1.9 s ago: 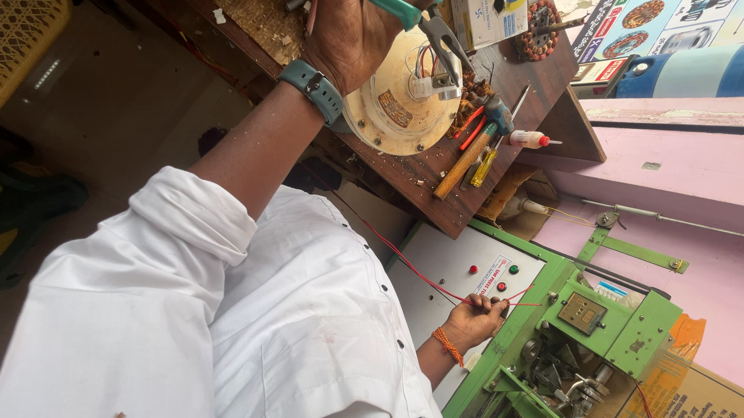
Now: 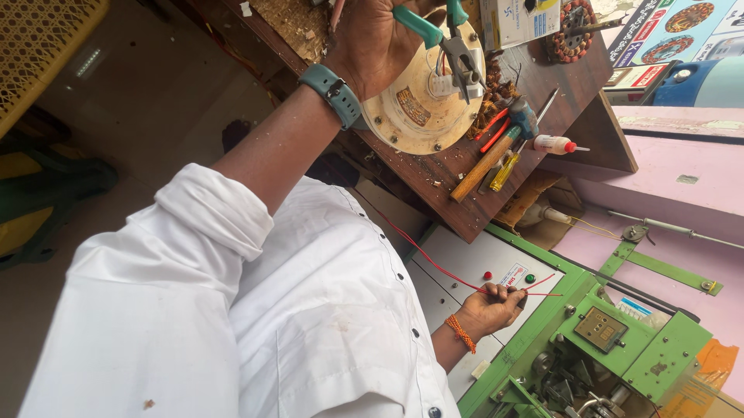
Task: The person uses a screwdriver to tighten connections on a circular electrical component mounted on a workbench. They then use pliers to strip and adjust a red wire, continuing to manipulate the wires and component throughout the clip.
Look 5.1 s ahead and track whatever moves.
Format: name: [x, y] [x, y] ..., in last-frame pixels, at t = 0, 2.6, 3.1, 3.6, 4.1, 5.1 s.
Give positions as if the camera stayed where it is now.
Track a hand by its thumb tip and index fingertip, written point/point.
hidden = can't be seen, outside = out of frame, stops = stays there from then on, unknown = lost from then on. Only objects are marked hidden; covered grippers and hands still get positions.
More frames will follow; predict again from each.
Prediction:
red twin wire: [432, 262] [450, 229] [441, 235] [443, 247] [439, 245] [444, 257]
green-handled pliers: [444, 35] hidden [564, 62] [556, 70] [559, 74] [541, 71]
cream round ceiling fan motor: [421, 91] hidden [477, 127] [465, 141] [459, 140] [445, 140]
right hand: [529, 296]/[524, 292] [517, 200]/[517, 196] [509, 202]/[508, 197] [504, 217]/[505, 209] [500, 204]/[498, 200] [494, 205]/[489, 202]

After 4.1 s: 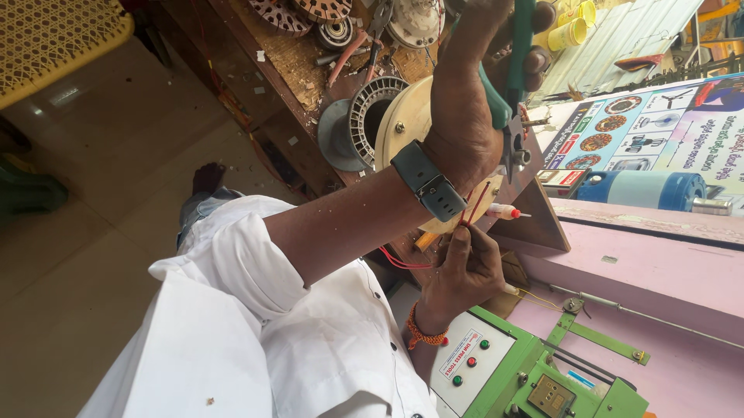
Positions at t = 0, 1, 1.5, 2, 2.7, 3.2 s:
red twin wire: [409, 266] [414, 273] [425, 251] [427, 248] [419, 247] [415, 248]
green-handled pliers: [511, 107] [500, 98] [479, 71] [480, 68] [487, 78] [481, 83]
cream round ceiling fan motor: [437, 153] [433, 149] [416, 128] stops
left hand: [496, 4]/[525, 12] outside outside outside/[481, 3] outside/[483, 21] [463, 5]/[476, 22]
right hand: [465, 228]/[463, 227] [461, 225]/[456, 224] [464, 201]/[471, 198] [465, 193]/[471, 196] [474, 193]/[477, 193] [468, 194]/[470, 192]

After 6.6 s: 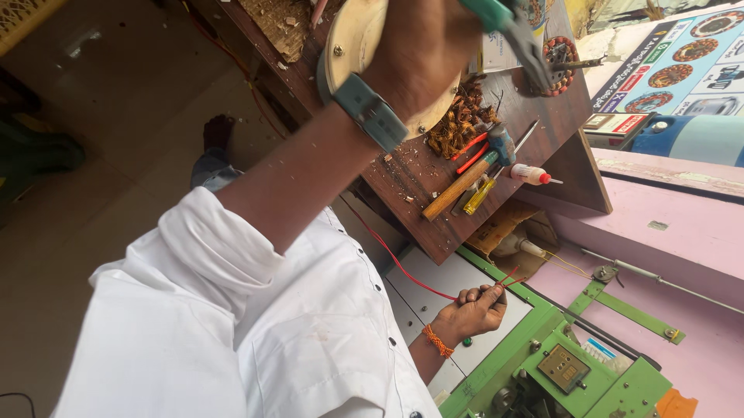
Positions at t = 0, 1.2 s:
right hand: [502, 290]/[494, 288] [481, 305]/[472, 304]

